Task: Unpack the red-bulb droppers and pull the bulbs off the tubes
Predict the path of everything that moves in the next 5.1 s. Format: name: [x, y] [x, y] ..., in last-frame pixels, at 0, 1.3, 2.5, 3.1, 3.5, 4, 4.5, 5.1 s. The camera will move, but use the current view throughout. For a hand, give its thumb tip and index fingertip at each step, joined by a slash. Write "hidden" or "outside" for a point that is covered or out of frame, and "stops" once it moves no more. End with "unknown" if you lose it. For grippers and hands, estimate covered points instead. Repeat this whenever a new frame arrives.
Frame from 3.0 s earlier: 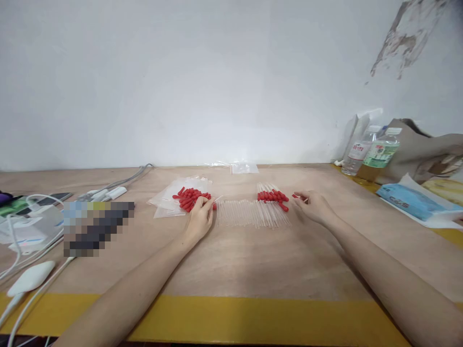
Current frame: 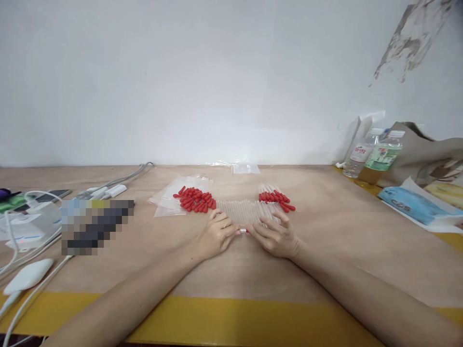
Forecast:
clear dropper tube: [240, 230] [218, 211] hidden hidden hidden hidden hidden hidden
red rubber bulb: [249, 231] [298, 202] hidden hidden hidden hidden hidden hidden
clear dropper tube: hidden hidden [266, 179] [233, 221] [237, 226] [239, 226] [218, 200] [223, 211]
red rubber bulb: hidden hidden [277, 187] [246, 222] [244, 226] [248, 227] [294, 187] [294, 198]
left hand: [238, 231]/[238, 233] [226, 217]/[225, 206] [220, 213]/[223, 204] [230, 222]/[234, 220] [234, 227]/[237, 228] [233, 226]/[235, 228] [211, 206]/[217, 204] [227, 216]/[229, 207]
right hand: [255, 230]/[246, 232] [293, 205]/[292, 205] [281, 189]/[278, 190] [247, 228]/[244, 213] [246, 226]/[243, 226] [254, 225]/[243, 224] [291, 189]/[288, 187] [295, 198]/[296, 199]

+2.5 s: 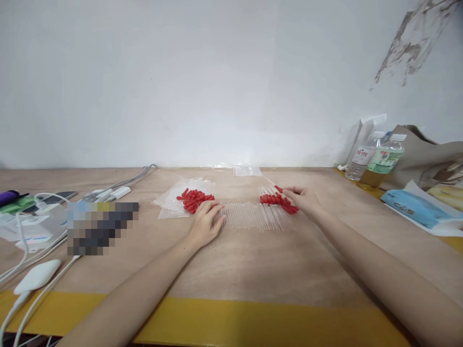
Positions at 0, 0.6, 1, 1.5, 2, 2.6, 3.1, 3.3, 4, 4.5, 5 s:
clear dropper tube: [268, 181] [236, 223] [240, 228] [242, 228] [221, 202] [226, 213] hidden hidden hidden hidden hidden
red rubber bulb: [279, 189] [249, 224] [248, 228] [251, 229] [296, 189] [296, 200] hidden hidden hidden hidden hidden
clear dropper tube: hidden hidden hidden hidden hidden hidden hidden hidden [287, 176] [247, 221] [244, 228]
red rubber bulb: hidden hidden hidden hidden hidden hidden hidden hidden [290, 190] [264, 229] [252, 228]
left hand: [223, 216]/[226, 206] [233, 224]/[237, 223] [237, 229]/[240, 230] [236, 229]/[238, 230] [214, 208]/[220, 206] [230, 218]/[232, 209] [232, 228]/[236, 215] [231, 228]/[236, 218] [227, 220]/[234, 210] [238, 225]/[234, 217] [243, 229]/[241, 231]
right hand: [284, 192]/[280, 192] [250, 230]/[247, 215] [249, 228]/[246, 228] [257, 227]/[246, 226] [294, 192]/[291, 190] [297, 200]/[298, 201] [289, 195]/[291, 199] [281, 196]/[288, 200] [289, 187]/[288, 191] [259, 226]/[260, 228] [253, 229]/[254, 230]

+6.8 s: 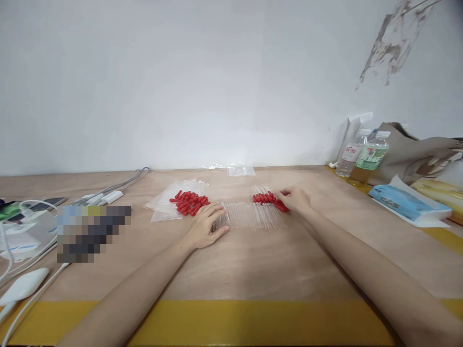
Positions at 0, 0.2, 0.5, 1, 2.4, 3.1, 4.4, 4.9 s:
clear dropper tube: hidden hidden [265, 187] [241, 208] [216, 203] [222, 211] hidden hidden
red rubber bulb: hidden hidden [272, 194] [256, 211] [278, 202] [287, 202] hidden hidden
clear dropper tube: hidden hidden hidden hidden hidden hidden [250, 188] [239, 221]
red rubber bulb: hidden hidden hidden hidden hidden hidden [262, 195] [248, 223]
left hand: [227, 227]/[228, 212] [227, 228]/[232, 215] [226, 225]/[231, 216] [229, 220]/[233, 205] [211, 208]/[216, 209] [221, 214]/[223, 213] [224, 214]/[224, 199] [238, 221]/[239, 222]
right hand: [276, 192]/[277, 195] [268, 192]/[272, 196] [271, 191]/[272, 195] [257, 212]/[256, 211] [276, 201]/[274, 199] [283, 203]/[285, 204] [263, 197]/[265, 198] [245, 226]/[244, 218]

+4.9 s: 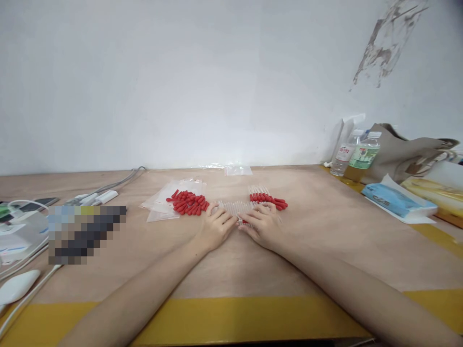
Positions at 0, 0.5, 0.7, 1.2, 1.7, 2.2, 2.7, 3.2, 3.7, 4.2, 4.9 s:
clear dropper tube: [236, 220] [237, 226] [237, 227] [219, 210] [225, 207] hidden hidden hidden hidden hidden hidden
red rubber bulb: [245, 222] [244, 226] [244, 227] [264, 209] [284, 190] [282, 198] hidden hidden hidden hidden hidden
clear dropper tube: hidden hidden hidden hidden hidden hidden hidden [258, 187] [229, 209] [235, 219] [238, 224]
red rubber bulb: hidden hidden hidden hidden hidden hidden hidden [268, 190] [241, 213] [241, 220] [245, 224]
left hand: [235, 220]/[236, 221] [235, 226]/[235, 228] [235, 227]/[236, 230] [217, 215]/[222, 215] [222, 208]/[229, 202] [236, 221]/[236, 213] [234, 226]/[238, 211] [235, 225]/[236, 216] [227, 213]/[231, 207] [233, 222]/[236, 220] [234, 225]/[235, 229]
right hand: [242, 225]/[241, 217] [246, 227]/[241, 225] [247, 228]/[241, 226] [263, 211]/[258, 210] [284, 192]/[284, 190] [279, 197]/[279, 198] [269, 194]/[271, 193] [267, 191]/[266, 192] [246, 216]/[240, 210] [242, 222]/[239, 221] [250, 226]/[240, 223]

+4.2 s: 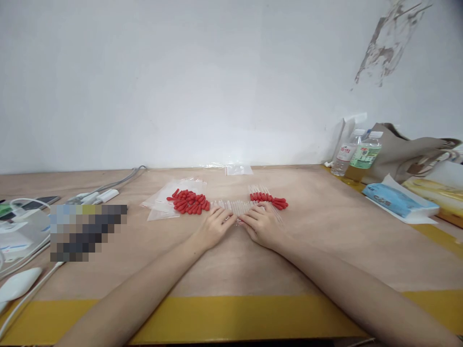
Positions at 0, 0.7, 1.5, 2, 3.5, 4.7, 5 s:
clear dropper tube: [235, 219] [238, 223] [216, 201] [228, 208] hidden hidden hidden
red rubber bulb: [242, 220] [245, 223] [287, 186] [284, 195] hidden hidden hidden
clear dropper tube: hidden hidden hidden hidden [258, 187] [239, 224] [241, 222]
red rubber bulb: hidden hidden hidden hidden [265, 193] [247, 224] [250, 223]
left hand: [234, 221]/[237, 219] [234, 224]/[235, 229] [214, 208]/[222, 200] [226, 211]/[230, 212] [234, 224]/[237, 215] [238, 225]/[240, 226] [238, 223]/[238, 228]
right hand: [242, 222]/[239, 220] [250, 225]/[241, 222] [285, 188]/[284, 184] [281, 194]/[279, 195] [263, 189]/[265, 196] [247, 226]/[247, 224] [251, 225]/[245, 223]

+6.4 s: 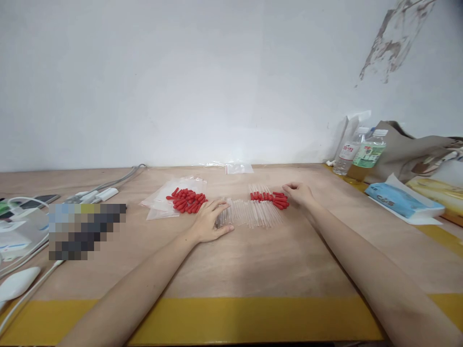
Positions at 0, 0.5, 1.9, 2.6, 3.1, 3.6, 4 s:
clear dropper tube: hidden [254, 188] [240, 222] [243, 223] [223, 203] [238, 205] hidden
red rubber bulb: hidden [262, 194] [247, 223] [251, 223] [281, 189] [287, 188] [287, 191]
left hand: [233, 227]/[232, 205] [233, 227]/[230, 201] [236, 223]/[239, 223] [242, 222]/[238, 236] [220, 203]/[222, 211] [233, 210]/[241, 209] [236, 225]/[236, 218]
right hand: [284, 187]/[282, 190] [257, 198]/[259, 198] [248, 224]/[247, 223] [254, 224]/[247, 223] [280, 193]/[276, 190] [289, 190]/[291, 188] [284, 192]/[284, 192]

